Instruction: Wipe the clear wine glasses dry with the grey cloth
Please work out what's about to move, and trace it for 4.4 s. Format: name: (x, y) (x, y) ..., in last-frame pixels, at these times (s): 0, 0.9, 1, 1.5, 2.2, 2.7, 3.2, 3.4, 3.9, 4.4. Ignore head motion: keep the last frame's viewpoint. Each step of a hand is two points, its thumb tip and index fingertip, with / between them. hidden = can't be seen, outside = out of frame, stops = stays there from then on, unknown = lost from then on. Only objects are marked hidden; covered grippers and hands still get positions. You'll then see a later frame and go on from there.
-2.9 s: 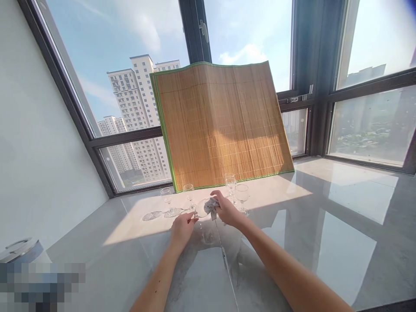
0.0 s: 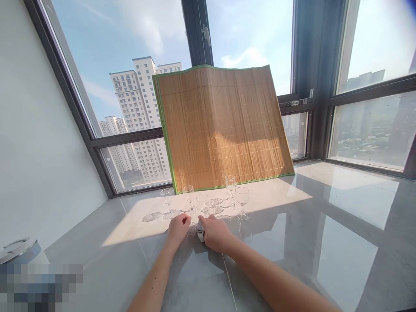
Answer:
grey cloth: (201, 232) (211, 213) (211, 213) (215, 208) (212, 210) (213, 209) (212, 213) (211, 214) (203, 213) (216, 205)
clear wine glass: (211, 206) (216, 190) (217, 190) (221, 187) stops
clear wine glass: (188, 193) (188, 193) (188, 193) (188, 193) (189, 194) (191, 200) (199, 203) (197, 202) (200, 210) (203, 209)
left hand: (190, 217)/(190, 224) (192, 219)/(195, 224) (192, 220)/(195, 224) (193, 220)/(195, 224) (199, 215)/(197, 208) (199, 221)/(202, 219) (190, 217)/(192, 214) (189, 216)/(191, 210) (193, 218)/(195, 217) (190, 215)/(194, 212)
right hand: (209, 235)/(200, 223) (220, 217)/(214, 205) (220, 216)/(214, 205) (221, 211)/(220, 200) (220, 214)/(216, 202) (221, 213)/(216, 201) (218, 216)/(209, 201) (216, 219)/(210, 202) (211, 219)/(200, 203) (219, 209)/(217, 194)

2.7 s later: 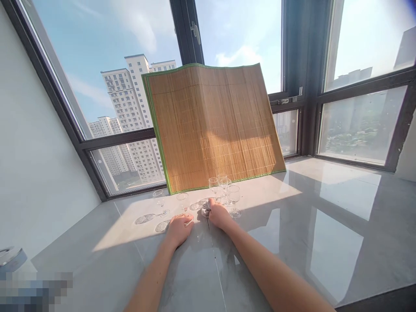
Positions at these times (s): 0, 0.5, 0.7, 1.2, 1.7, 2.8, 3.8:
grey cloth: (206, 209) (204, 213) (203, 214) (195, 214) (208, 205) stops
clear wine glass: (183, 201) (191, 204) (189, 203) (191, 211) (194, 210) (196, 211) (196, 213)
left hand: (191, 222)/(195, 219) (182, 218)/(184, 216) (181, 217)/(183, 211) (185, 219)/(187, 218) (182, 217)/(186, 213) (186, 218)/(188, 220) (193, 220)/(194, 229)
right hand: (213, 212)/(208, 201) (210, 216)/(201, 202) (208, 220)/(202, 203) (203, 219)/(191, 204) (211, 209)/(208, 194) (212, 209)/(206, 193) (208, 203)/(210, 192)

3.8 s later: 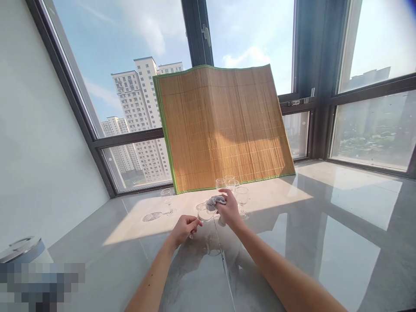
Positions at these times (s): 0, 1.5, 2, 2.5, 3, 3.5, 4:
grey cloth: (216, 203) (199, 211) (203, 207) (209, 204) (211, 204) (207, 207) (206, 211)
clear wine glass: (206, 211) hidden hidden (221, 185) stops
clear wine glass: (167, 196) (167, 196) (167, 196) (167, 196) (180, 199) (195, 203) (204, 217)
right hand: (216, 203)/(219, 192) (202, 215)/(200, 203) (205, 211)/(203, 200) (211, 206)/(212, 196) (211, 206)/(213, 196) (211, 211)/(209, 199) (211, 216)/(205, 203)

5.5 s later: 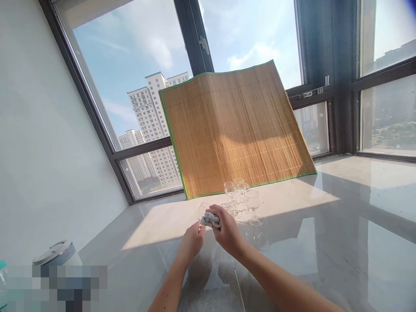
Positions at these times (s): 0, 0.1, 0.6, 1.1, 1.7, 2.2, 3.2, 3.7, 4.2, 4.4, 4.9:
grey cloth: (210, 220) (212, 218) (218, 212) (217, 221) (216, 219) (219, 213) (206, 220) (200, 223) (208, 215) (209, 217) (203, 246)
clear wine glass: (205, 212) (208, 218) (209, 219) (210, 222) (208, 219) (198, 208) (197, 212) (215, 206) (233, 200) stops
left hand: (203, 227)/(203, 236) (204, 229)/(204, 237) (199, 226)/(201, 232) (198, 227)/(202, 229) (198, 222)/(202, 220) (207, 219)/(212, 226) (211, 228)/(211, 227) unknown
right hand: (216, 223)/(208, 211) (217, 221)/(209, 209) (223, 216)/(219, 202) (224, 225)/(216, 209) (215, 218)/(215, 206) (218, 212)/(222, 201) (207, 221)/(209, 206) (201, 226)/(200, 210) (211, 220)/(210, 206) (213, 224)/(210, 208) (211, 249)/(200, 230)

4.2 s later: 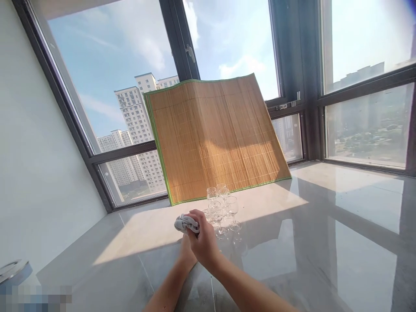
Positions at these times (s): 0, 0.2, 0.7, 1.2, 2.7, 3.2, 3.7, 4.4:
grey cloth: (186, 224) (188, 226) (182, 256) (182, 256) (176, 235) (176, 237) (178, 237) (199, 237)
clear wine glass: (214, 208) (214, 208) (214, 208) (214, 208) (214, 208) (195, 209) (181, 210) (163, 210)
left hand: (197, 228)/(196, 229) (163, 227)/(164, 226) (167, 224)/(170, 226) (168, 224)/(171, 227) unknown
right hand: (189, 229)/(188, 214) (192, 232)/(189, 216) (189, 259)/(179, 240) (191, 259)/(179, 243) (177, 243)/(178, 217) (180, 247)/(176, 223) (183, 247)/(178, 225) (205, 238)/(201, 224)

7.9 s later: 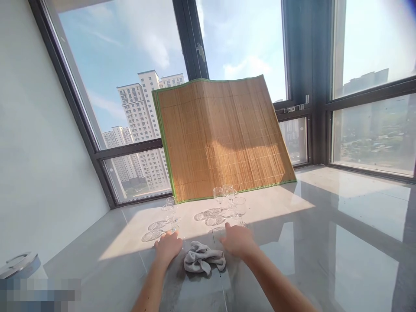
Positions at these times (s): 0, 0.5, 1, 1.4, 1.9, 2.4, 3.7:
clear wine glass: (239, 208) (230, 209) (213, 211) (201, 216) (176, 221) (166, 221) (166, 222)
left hand: (176, 241)/(178, 234) (180, 239)/(185, 239) (195, 236)/(205, 233) (203, 240)/(211, 235) (186, 245)/(187, 248) (180, 248)/(176, 240) (194, 239)/(197, 243)
right hand: (223, 238)/(228, 227) (227, 241)/(230, 227) (220, 237)/(214, 232) (220, 242)/(212, 242) (236, 227)/(237, 214) (233, 230)/(234, 219) (208, 234)/(205, 226)

